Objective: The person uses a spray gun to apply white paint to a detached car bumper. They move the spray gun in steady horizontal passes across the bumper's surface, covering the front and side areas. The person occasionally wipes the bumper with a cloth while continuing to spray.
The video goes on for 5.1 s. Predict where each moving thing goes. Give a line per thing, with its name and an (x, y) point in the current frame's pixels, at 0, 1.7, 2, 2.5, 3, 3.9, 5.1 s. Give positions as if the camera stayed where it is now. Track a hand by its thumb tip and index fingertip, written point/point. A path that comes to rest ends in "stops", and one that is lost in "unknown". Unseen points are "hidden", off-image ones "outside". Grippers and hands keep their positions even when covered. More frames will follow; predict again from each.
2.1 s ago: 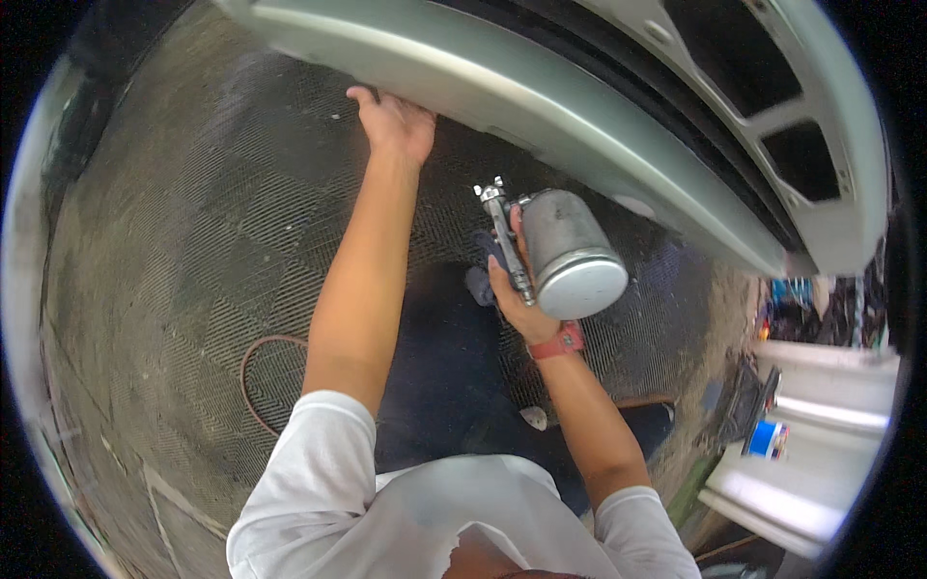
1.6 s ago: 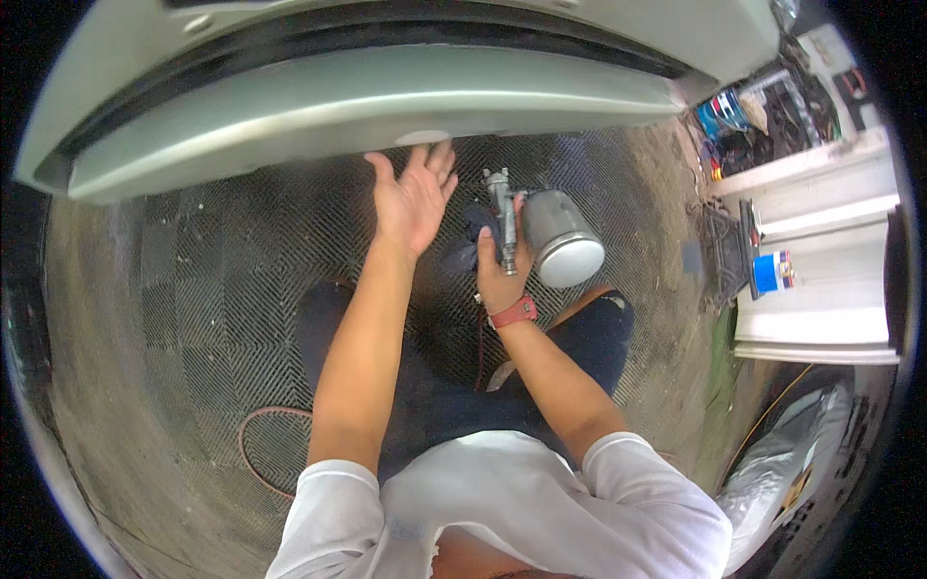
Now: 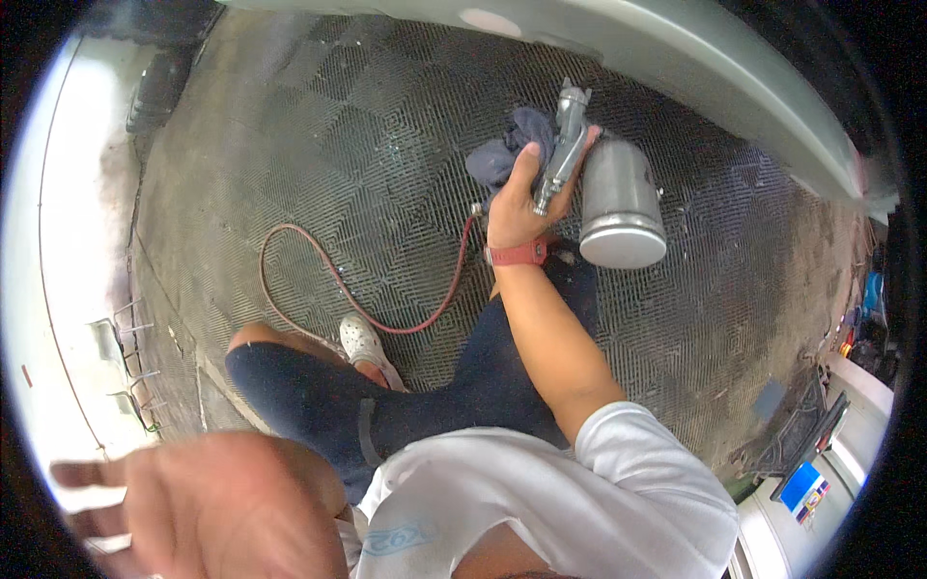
metal spray gun with paint cup: (601, 181) (424, 59) (421, 60) (434, 55) (403, 32) (405, 24) outside
dark blue-grey cloth: (507, 148) (389, 101) (383, 100) (395, 92) (375, 107) (380, 79) (313, 14)
red air hose: (362, 311) (254, 232) (255, 233) (251, 230) (232, 217) (240, 223) (251, 255)
right hand: (538, 146)/(596, 130) (393, 70)/(414, 63) (387, 70)/(410, 59) (398, 71)/(429, 54) (367, 70)/(409, 40) (374, 53)/(407, 15) outside

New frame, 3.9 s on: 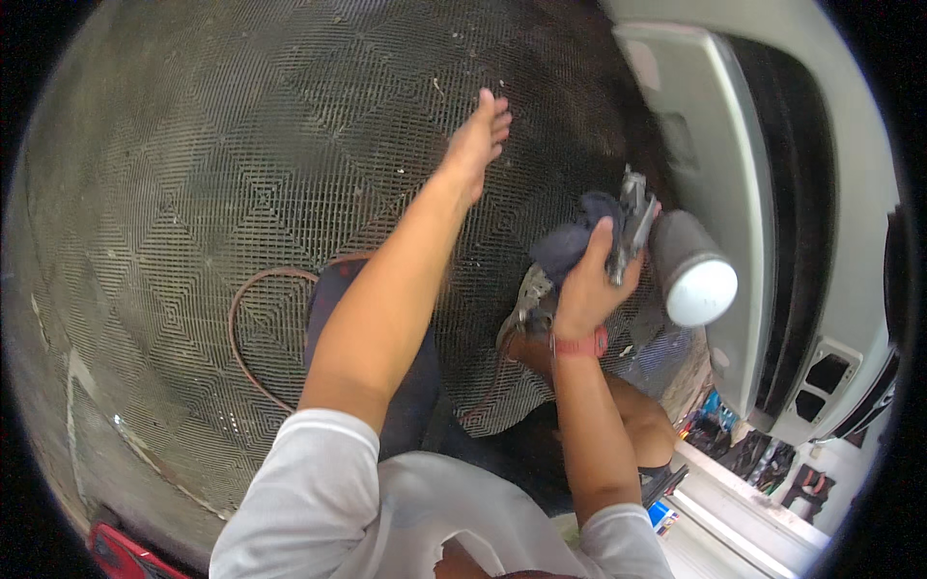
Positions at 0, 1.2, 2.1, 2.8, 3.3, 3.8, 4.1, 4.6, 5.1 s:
metal spray gun with paint cup: (666, 253) outside outside (634, 150) (638, 89) (642, 108) (653, 116) (744, 295) (734, 330)
dark blue-grey cloth: (574, 239) (489, 8) (482, 4) (538, 109) (518, 63) (516, 76) (521, 86) (612, 304) (626, 349)
red air hose: (235, 311) (204, 315) (195, 321) (192, 319) (191, 319) (188, 319) (186, 321) (177, 364) (251, 363)
left hand: (485, 87)/(504, 104) (448, 99)/(464, 96) (425, 94)/(436, 89) (417, 92)/(432, 85) (421, 88)/(437, 82) (434, 87)/(452, 84) (440, 85)/(456, 81) (501, 39)/(502, 29) (640, 18)/outside
right hand: (605, 223)/(650, 205) outside outside (581, 102)/(630, 111) (565, 46)/(619, 47) (565, 59)/(621, 58) (570, 66)/(627, 61) (655, 283)/(701, 218) (664, 339)/(689, 276)

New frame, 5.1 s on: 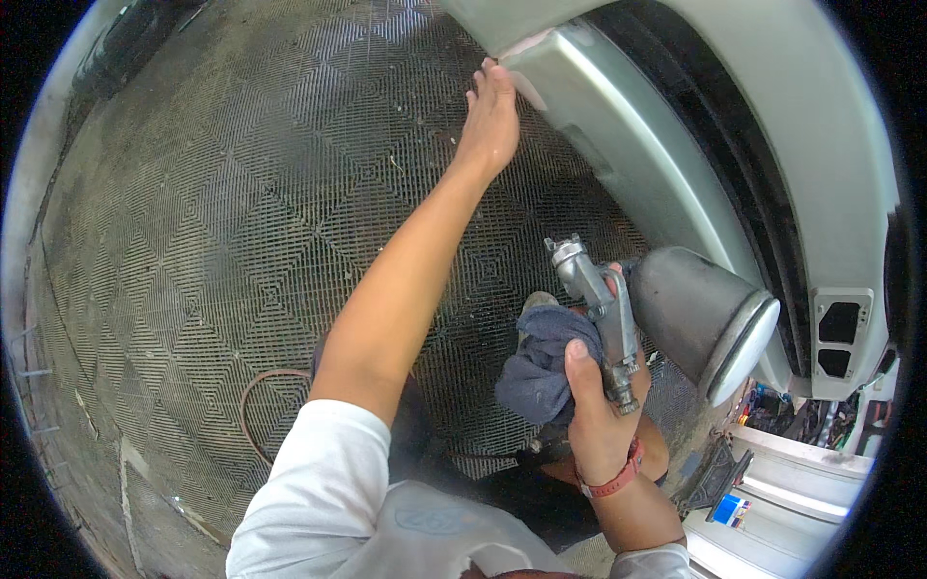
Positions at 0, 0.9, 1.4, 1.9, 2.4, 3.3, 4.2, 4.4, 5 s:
metal spray gun with paint cup: (666, 316) (669, 323) (661, 321) (633, 328) (563, 316) (673, 371) (670, 375) (652, 353) (571, 228)
dark blue-grey cloth: (543, 365) (546, 371) (541, 369) (529, 347) (482, 311) (647, 364) hidden hidden (513, 258)
red air hose: (245, 400) (257, 402) (264, 403) (281, 397) (446, 432) (576, 474) (586, 434) (561, 435) (512, 432)
left hand: (494, 56)/(469, 52) (459, 23)/(458, 29) (463, 25)/(462, 27) (508, 108)/(557, 108) (445, 86)/(489, 94) (642, 233)/(673, 243) (651, 240)/(694, 248) (598, 192)/(660, 196) (433, 37)/(521, 57)
right hand: (573, 347)/(605, 278) (576, 358)/(607, 286) (569, 356)/(597, 285) (558, 332)/(593, 288) (497, 307)/(541, 272) (658, 359)/(681, 347) (654, 355)/(684, 346) (630, 337)/(660, 320) (525, 240)/(549, 202)

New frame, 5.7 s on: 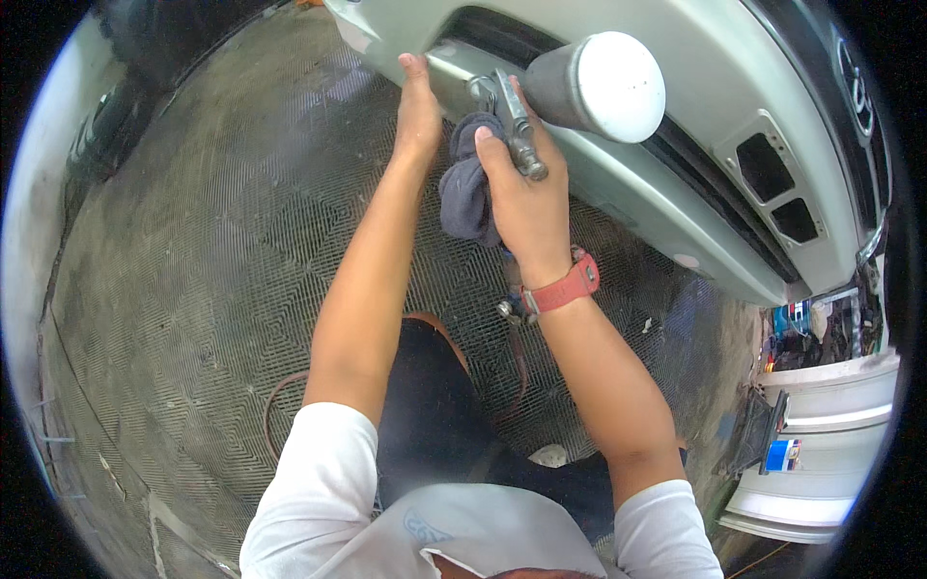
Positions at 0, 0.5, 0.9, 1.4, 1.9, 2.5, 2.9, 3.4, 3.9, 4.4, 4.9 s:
metal spray gun with paint cup: (568, 98) (651, 170) (698, 267) (769, 348) (778, 363) (783, 370) (785, 371) (796, 371) (779, 323) (789, 354) (790, 388)
dark blue-grey cloth: (468, 182) (541, 221) (628, 283) (725, 326) (745, 341) (757, 353) (762, 355) (769, 356) (760, 363) (766, 352) (765, 371)
red air hose: (521, 379) (547, 410) (600, 436) (632, 423) (666, 419) (708, 425) (720, 424) (729, 395) (758, 385) (745, 395) (727, 398)
left hand: (401, 55)/(431, 65) (537, 108)/(521, 75) (639, 189)/(642, 151) (710, 258)/(723, 223) (748, 292)/(765, 259) (760, 298)/(776, 266) (763, 284)/(773, 260) (794, 300)/(803, 276) (754, 231)/(755, 201) (786, 271)/(766, 213) (780, 306)/(791, 267)
right hand: (486, 136)/(515, 88) (572, 182)/(599, 137) (650, 264)/(679, 233) (756, 321)/(754, 316) (773, 340)/(770, 331) (778, 350)/(775, 344) (781, 352)/(784, 341) (787, 354)/(788, 345) (764, 351)/(779, 313) (779, 348)/(786, 326) (786, 372)/(789, 364)

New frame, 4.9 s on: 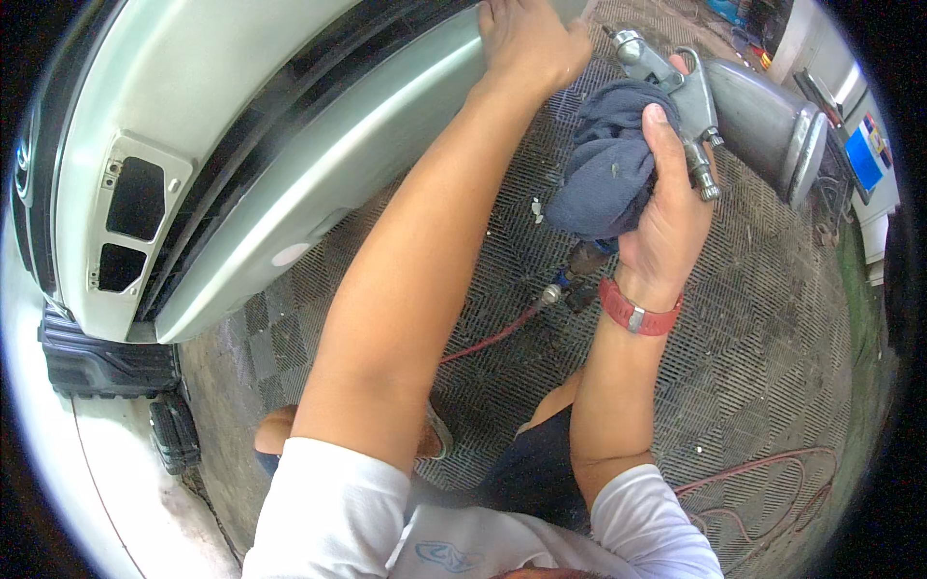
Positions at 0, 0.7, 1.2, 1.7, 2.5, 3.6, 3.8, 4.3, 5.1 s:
metal spray gun with paint cup: (724, 116) (697, 60) (665, 40) (659, 47) (680, 56) (518, 88) (432, 114) (566, 62) (712, 76)
dark blue-grey cloth: (608, 162) (597, 120) (571, 111) (561, 125) (579, 137) (468, 227) (406, 274) (486, 192) (593, 165)
red air hose: (492, 337) (528, 330) (503, 326) (507, 347) (524, 363) (465, 392) (438, 395) (462, 378) (488, 383)
left hand: (570, 17)/outside (540, 29)/outside (501, 48)/outside (516, 44)/outside (536, 56)/outside (425, 145)/(401, 74) (365, 182)/(338, 115) (406, 200)/(341, 129) outside
right hand: (655, 108)/(669, 71) (628, 57)/(619, 45) (590, 51)/(582, 37) (577, 61)/(569, 39) (600, 70)/(591, 44) (451, 164)/(445, 131) (377, 231)/(368, 168) (479, 127)/(485, 82) (640, 75)/(623, 56)

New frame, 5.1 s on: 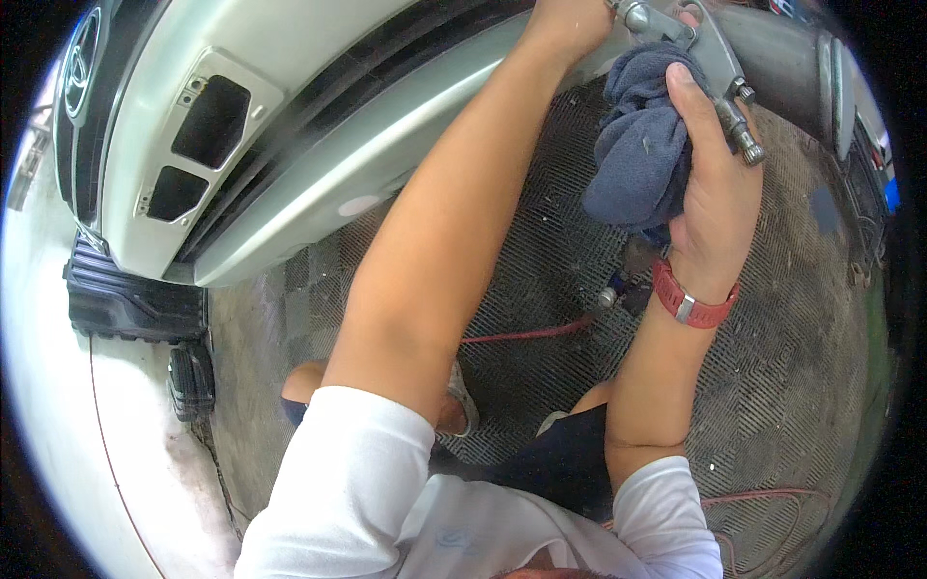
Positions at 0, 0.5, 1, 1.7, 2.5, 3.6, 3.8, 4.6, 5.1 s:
metal spray gun with paint cup: (746, 72) (721, 65) (734, 69) (333, 184) (250, 288) (369, 244) (288, 269) (465, 203) (523, 192)
dark blue-grey cloth: (642, 142) (629, 136) (643, 144) (359, 311) (254, 351) (293, 314) (254, 325) (395, 252) (454, 236)
red air hose: (529, 334) (525, 335) (541, 342) (347, 367) (233, 394) (312, 401) (282, 393) (396, 361) (457, 331)
left hand: outside (599, 43)/(609, 14) (591, 84)/(576, 8) (331, 235)/(296, 179) (233, 291)/(201, 260) (145, 223)/(160, 180) (159, 252)/(175, 206) (341, 210)/(343, 149) (480, 156)/(470, 110)
right hand: (684, 65)/(671, 51) (662, 62)/(653, 56) (673, 68)/(664, 57) (323, 281)/(312, 227) (251, 339)/(230, 298) (297, 306)/(284, 211) (252, 316)/(240, 256) (397, 231)/(415, 181) (454, 220)/(477, 170)

